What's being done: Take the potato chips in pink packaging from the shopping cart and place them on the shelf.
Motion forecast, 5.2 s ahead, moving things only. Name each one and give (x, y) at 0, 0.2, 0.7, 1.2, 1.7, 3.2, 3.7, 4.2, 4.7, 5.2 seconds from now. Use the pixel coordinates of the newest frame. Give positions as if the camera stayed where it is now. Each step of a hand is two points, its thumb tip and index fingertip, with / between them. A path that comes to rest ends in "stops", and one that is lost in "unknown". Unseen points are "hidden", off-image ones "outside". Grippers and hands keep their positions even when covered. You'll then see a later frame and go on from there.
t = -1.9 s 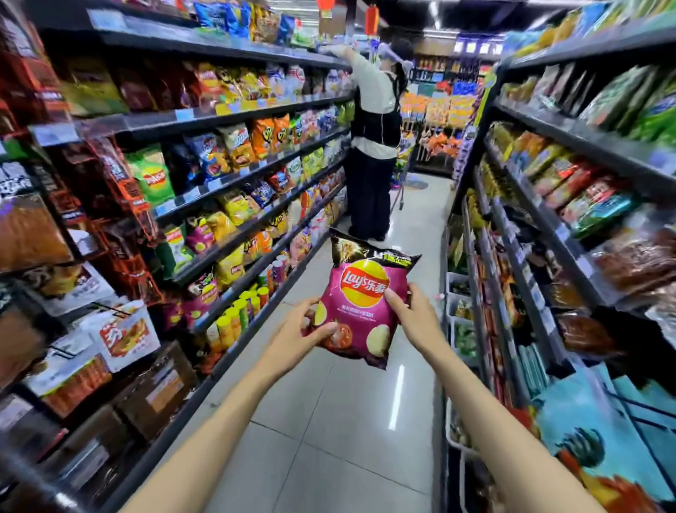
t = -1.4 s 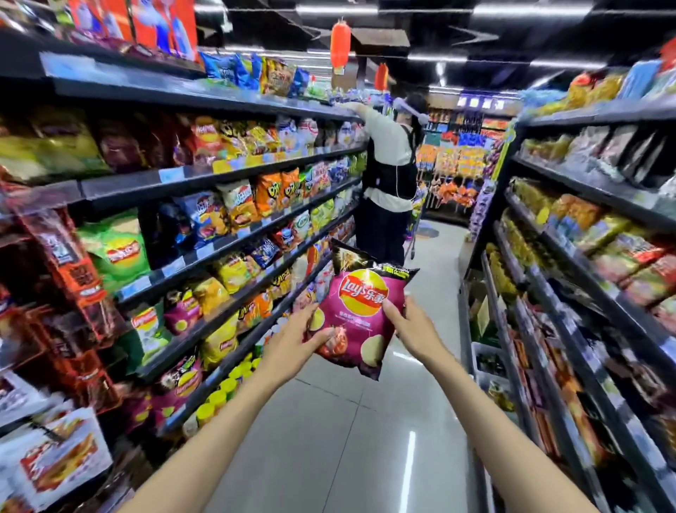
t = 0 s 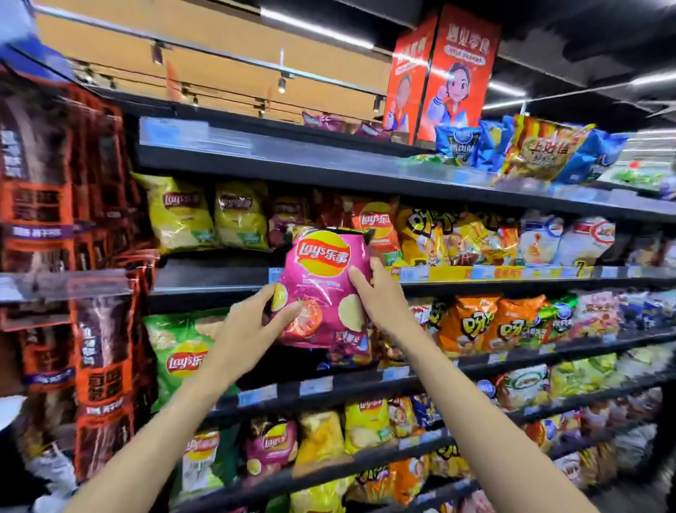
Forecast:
pink Lay's chip bag with black top: (322, 288) (293, 245) (285, 223) (296, 218) (298, 219) hidden hidden hidden hidden hidden
left hand: (301, 305)/(295, 297) (275, 251)/(268, 249) (275, 232)/(259, 239) (287, 243)/(274, 250) (277, 223)/(262, 225) unknown
right hand: (351, 266)/(359, 260) (322, 231)/(334, 225) (321, 250)/(305, 237) (304, 245)/(310, 246) (300, 246)/(306, 228) unknown

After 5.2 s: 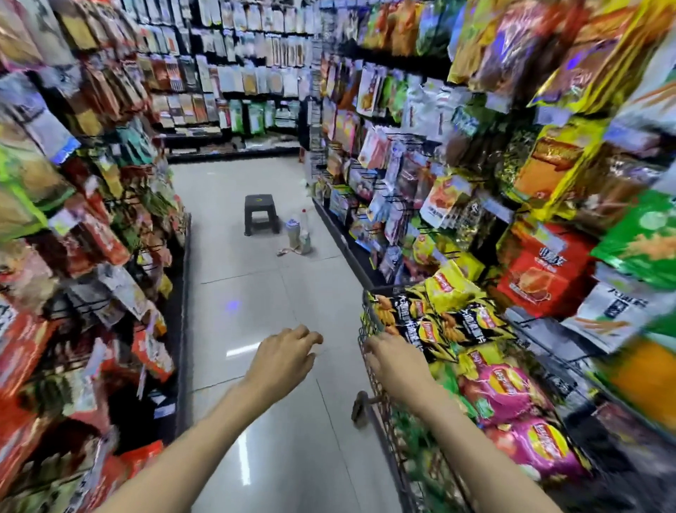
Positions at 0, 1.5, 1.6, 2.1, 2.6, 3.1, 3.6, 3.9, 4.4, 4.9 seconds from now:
pink Lay's chip bag with green label: (500, 386) (500, 386) (501, 387) (492, 401) (506, 397) (569, 431) outside outside hidden hidden
left hand: (312, 354)/(319, 339) (483, 362)/(492, 358) (485, 363)/(495, 357) (479, 382)/(482, 371) (486, 375)/(499, 362) (529, 390)/(530, 392) (554, 502)/(595, 502) outside unknown
right hand: (368, 349)/(368, 344) (533, 391)/(536, 396) (531, 391)/(538, 397) (516, 392)/(536, 417) (529, 392)/(543, 410) (602, 421)/(628, 443) outside unknown

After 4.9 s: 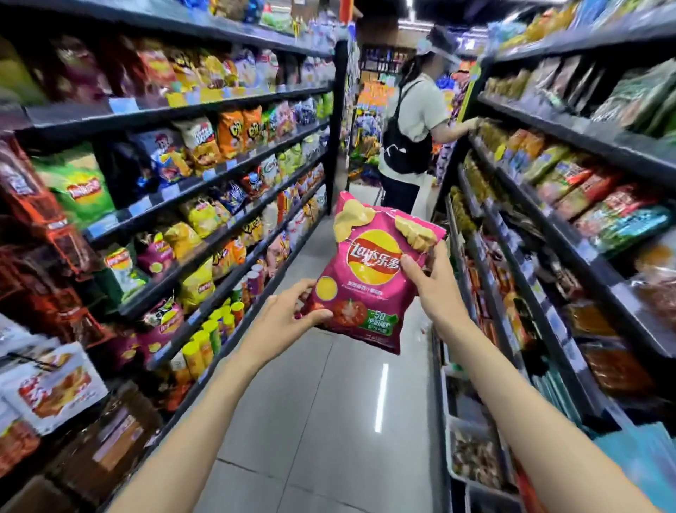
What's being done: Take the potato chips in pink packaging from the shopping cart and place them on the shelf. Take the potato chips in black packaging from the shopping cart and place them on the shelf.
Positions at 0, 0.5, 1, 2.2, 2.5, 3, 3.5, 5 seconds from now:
pink Lay's chip bag with green label: (373, 272) (367, 188) (332, 151) (145, 81) (131, 61) (94, 70) (94, 70) hidden
left hand: (336, 310)/(328, 288) (348, 217)/(340, 196) (324, 174)/(311, 161) (151, 102)/(135, 97) (132, 71)/(115, 66) (96, 95)/(76, 86) (100, 98)/(81, 93) (286, 262)/(275, 266)
right hand: (402, 254)/(414, 234) (384, 170)/(397, 156) (341, 133)/(349, 121) (166, 84)/(154, 62) (158, 82)/(144, 56) (126, 85)/(108, 62) (113, 81)/(103, 65) (262, 230)/(252, 235)

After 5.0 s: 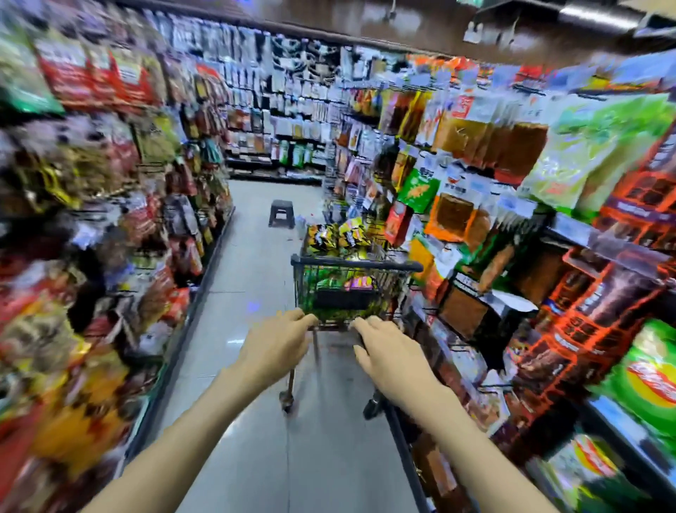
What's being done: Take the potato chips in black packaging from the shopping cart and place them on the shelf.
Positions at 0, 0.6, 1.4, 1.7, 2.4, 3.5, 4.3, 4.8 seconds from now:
pink Lay's chip bag with black top: (360, 283) (360, 283) (360, 283) (360, 283) (360, 283) (360, 283) (357, 278) (362, 257)
left hand: (307, 337)/(313, 325) (156, 266)/(165, 255) (219, 215)/(222, 212) (235, 203)/(240, 201) (291, 207)/(298, 206) (347, 261)/(354, 265) (348, 274)/(356, 279) (351, 257)/(364, 257)
right hand: (356, 340)/(354, 322) (190, 259)/(189, 251) (242, 211)/(242, 208) (258, 207)/(258, 205) (301, 219)/(307, 217) (359, 270)/(366, 275) (360, 275)/(368, 289) (361, 248)/(370, 265)

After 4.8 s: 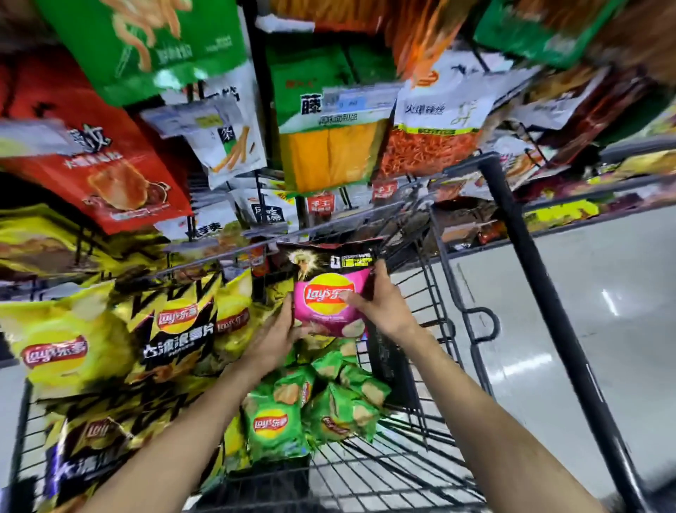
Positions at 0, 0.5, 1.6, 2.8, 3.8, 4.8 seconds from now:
pink Lay's chip bag with black top: (331, 291) (427, 330) outside outside outside outside
left hand: (311, 323)/(290, 285) (391, 367)/(363, 284) outside outside outside outside
right hand: (334, 292)/(366, 270) (447, 338)/(520, 279) unknown

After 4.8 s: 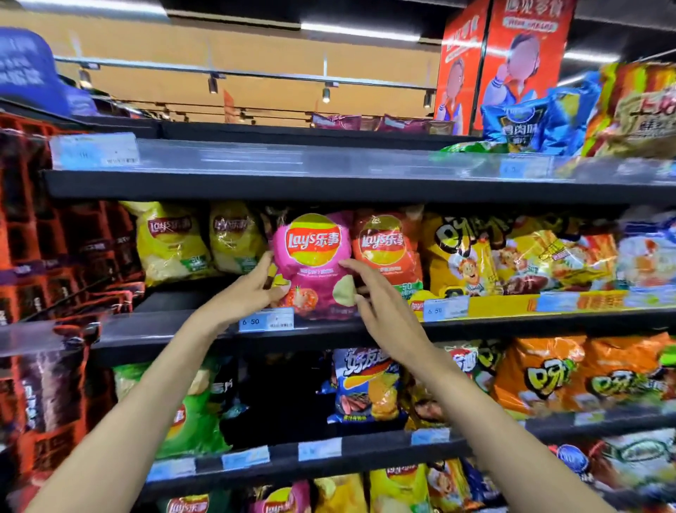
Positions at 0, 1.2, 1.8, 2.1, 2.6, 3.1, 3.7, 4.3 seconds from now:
pink Lay's chip bag with black top: (314, 262) (324, 277) hidden hidden hidden hidden hidden hidden
left hand: (294, 286)/(289, 252) outside unknown
right hand: (357, 296)/(344, 259) outside unknown

